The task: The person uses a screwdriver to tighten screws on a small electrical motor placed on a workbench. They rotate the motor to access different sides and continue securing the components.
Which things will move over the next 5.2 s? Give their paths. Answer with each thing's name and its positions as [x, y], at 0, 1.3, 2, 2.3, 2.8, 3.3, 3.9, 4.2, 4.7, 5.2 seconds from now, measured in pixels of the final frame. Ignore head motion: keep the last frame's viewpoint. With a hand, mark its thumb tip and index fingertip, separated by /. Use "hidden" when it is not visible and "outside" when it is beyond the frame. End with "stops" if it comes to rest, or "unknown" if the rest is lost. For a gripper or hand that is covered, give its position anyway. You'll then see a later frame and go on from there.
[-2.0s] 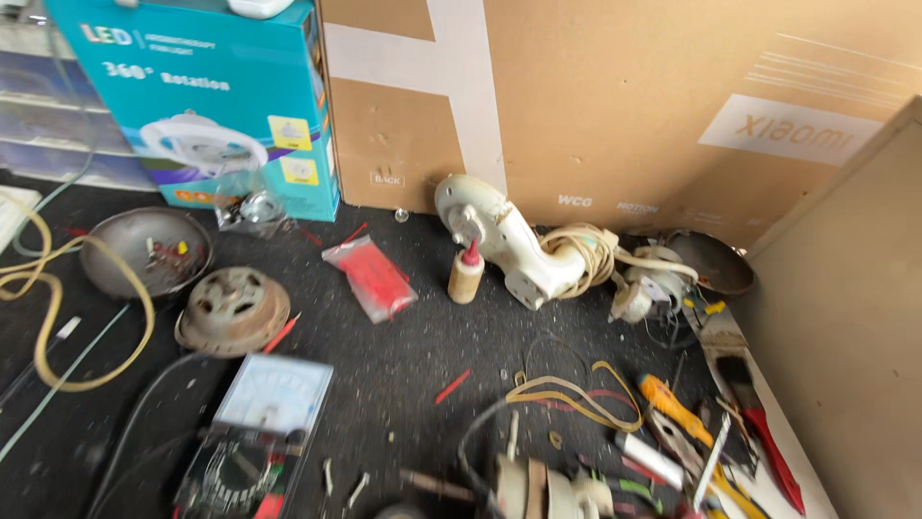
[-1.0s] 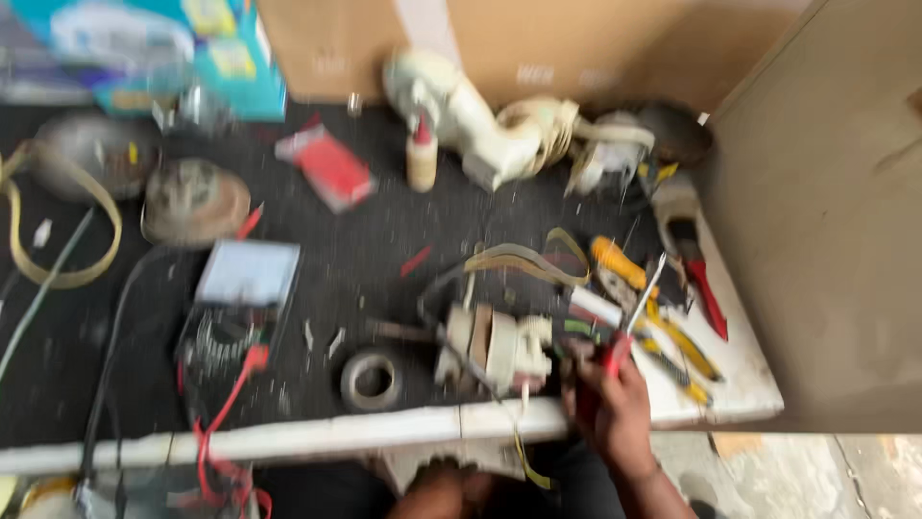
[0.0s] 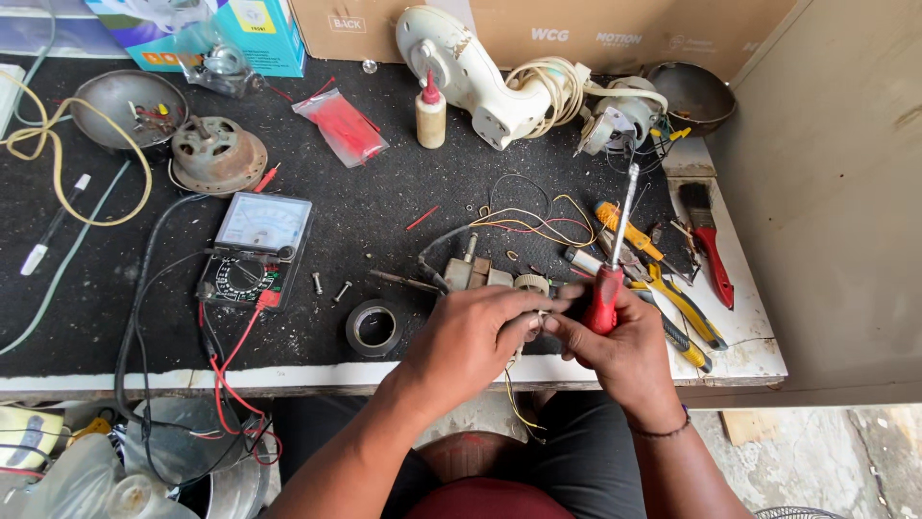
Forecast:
small electric fan motor: [490, 293] [494, 304] [493, 313] [495, 314] [496, 308] [495, 301] [483, 316] stops
red-handled screwdriver: [611, 271] [564, 292] [520, 254] [520, 254] hidden hidden hidden hidden hidden hidden
left hand: [541, 315]/[558, 299] [479, 269]/[487, 259] [505, 283]/[510, 276] [506, 276]/[513, 269] [502, 264]/[507, 256] [472, 249]/[479, 244] [454, 281]/[465, 272] stops
right hand: [542, 323]/[562, 296] [582, 298]/[594, 270] [516, 283]/[511, 299] [520, 275]/[512, 293] [511, 268]/[507, 279] [512, 263]/[512, 254] [488, 286]/[485, 277] [493, 300]/[484, 287] [495, 290]/[493, 280] [486, 287]/[489, 279]

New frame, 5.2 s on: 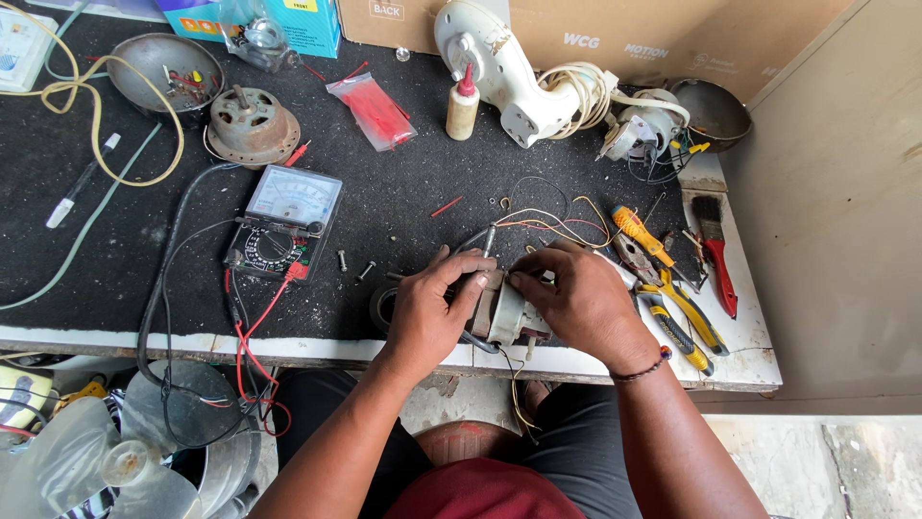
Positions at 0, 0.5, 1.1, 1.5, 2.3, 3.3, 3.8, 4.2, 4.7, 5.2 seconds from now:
red-handled screwdriver: hidden hidden hidden hidden [564, 271] [596, 315] [587, 322] [590, 320] [595, 309] [596, 307]
right hand: [512, 277]/[514, 271] [512, 278]/[516, 273] [513, 279]/[512, 274] [512, 275]/[514, 273] [563, 277]/[560, 258] [617, 339]/[607, 313] [601, 348]/[593, 320] [606, 347]/[596, 313] [613, 337]/[611, 305] [634, 336]/[637, 299]

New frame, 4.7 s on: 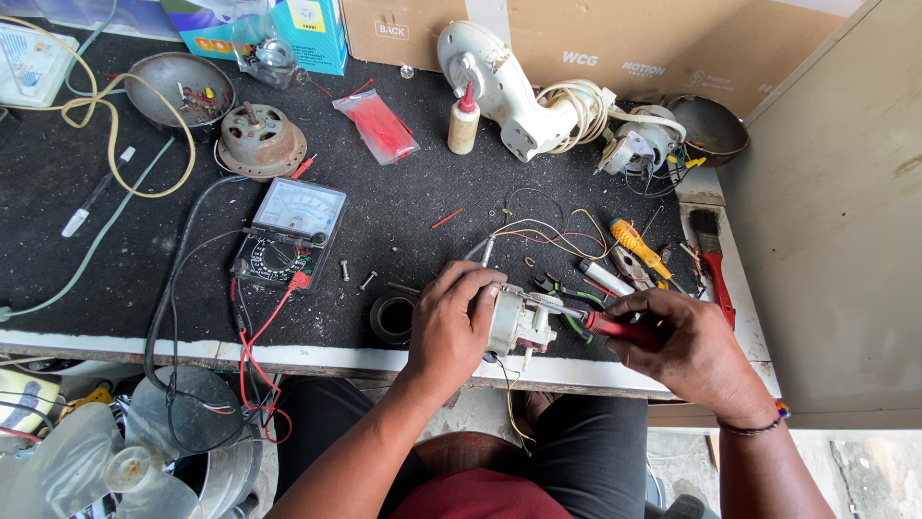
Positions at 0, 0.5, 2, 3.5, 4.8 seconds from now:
left hand: [492, 286]/[502, 278] [493, 286]/[503, 278] [478, 283]/[490, 274] [478, 284]/[490, 276] [471, 278]/[486, 275]
right hand: [609, 348]/[608, 316] [630, 348]/[632, 311] [664, 316]/[671, 322] [661, 319]/[667, 326] [646, 333]/[656, 324]

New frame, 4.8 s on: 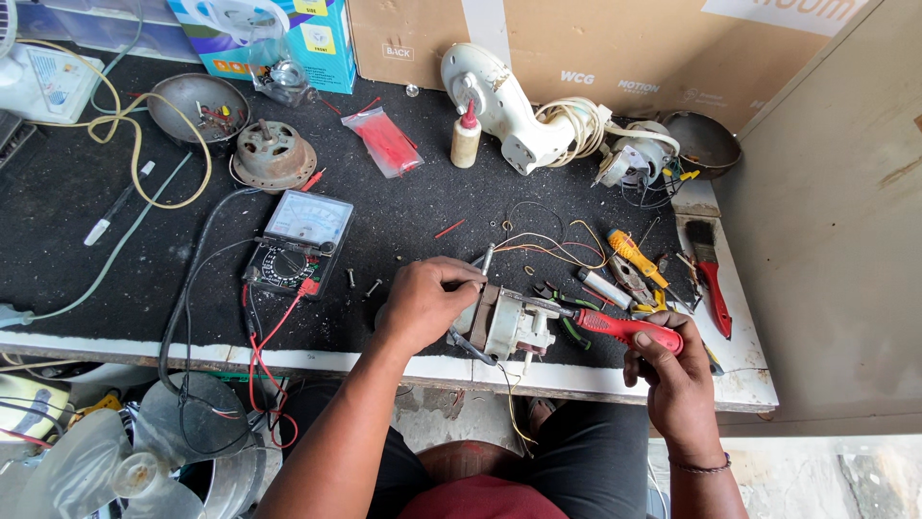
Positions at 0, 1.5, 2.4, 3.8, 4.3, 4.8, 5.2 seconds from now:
left hand: [471, 285]/[486, 282] [475, 287]/[478, 283] [472, 291]/[479, 282] [476, 292]/[486, 281] [476, 291]/[485, 281] [539, 343]/[481, 271] [527, 346]/[493, 282]
right hand: [641, 338]/[651, 330] [650, 322]/[647, 341] [638, 334]/[649, 330] [651, 326]/[648, 346] [635, 336]/[648, 331] [623, 363]/[636, 329] [620, 373]/[618, 331]

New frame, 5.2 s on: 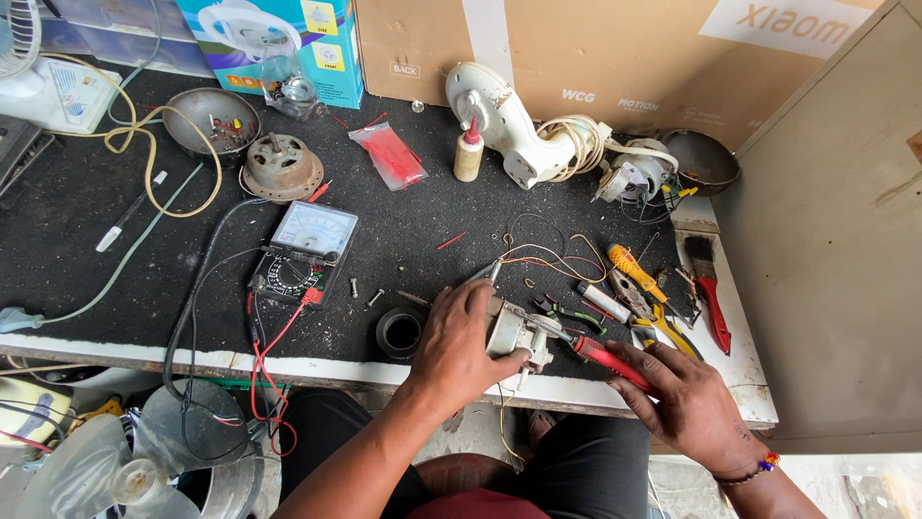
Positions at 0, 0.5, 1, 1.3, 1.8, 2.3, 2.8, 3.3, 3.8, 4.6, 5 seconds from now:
red-handled screwdriver: [583, 346] [587, 347] [589, 352] [587, 352] [627, 294] [568, 293] [568, 293] [568, 293] [568, 293] [579, 372] [576, 375]
left hand: [527, 357]/[494, 293] [526, 356]/[497, 292] [527, 358]/[500, 289] [528, 360]/[502, 290] [536, 351]/[499, 287] [425, 294]/[431, 277] [429, 293]/[433, 287] [431, 294]/[433, 287] [429, 301]/[435, 285] [512, 359]/[501, 289] [510, 361]/[500, 288]
right hand: [618, 386]/[616, 344] [603, 378]/[603, 341] [612, 357]/[587, 362] [594, 371]/[584, 344] [634, 334]/[636, 295] [515, 367]/[547, 296] [520, 359]/[550, 294] [518, 356]/[551, 290] [517, 359]/[551, 291] [586, 396]/[578, 371] [583, 404]/[579, 377]

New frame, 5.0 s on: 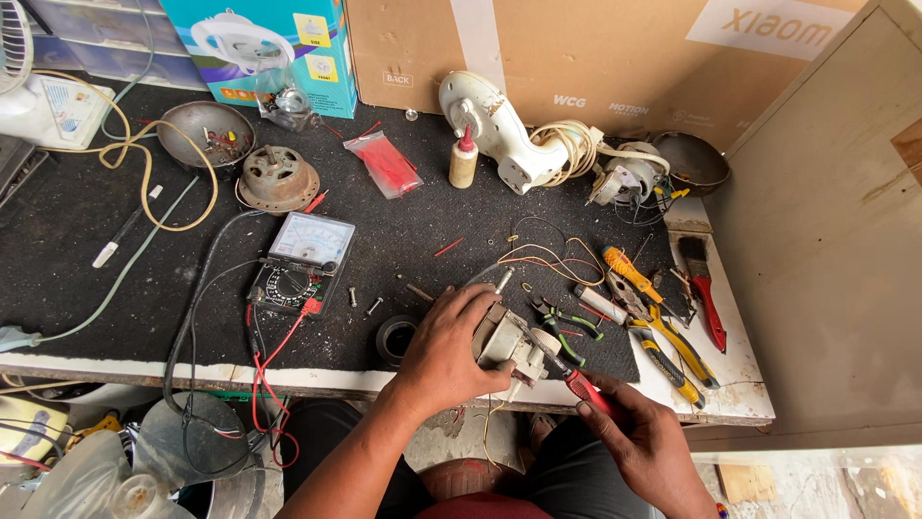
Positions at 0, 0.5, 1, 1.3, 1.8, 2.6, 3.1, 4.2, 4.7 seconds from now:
red-handled screwdriver: [575, 379] [579, 374] [579, 361] [581, 362] [579, 358] [580, 354] [580, 350] [586, 342] [587, 341]
left hand: [509, 367]/[497, 295] [509, 366]/[497, 296] [510, 363]/[497, 295] [508, 364]/[497, 293] [511, 361]/[493, 292] [485, 317]/[495, 295] [484, 300]/[492, 295] stops
right hand: [583, 408]/[578, 381] [586, 400]/[581, 366] [589, 378]/[571, 354] [582, 382]/[584, 350] [592, 387]/[583, 354] [612, 358]/[595, 362] [605, 361]/[597, 359] [616, 363]/[621, 353] [619, 359]/[614, 338]

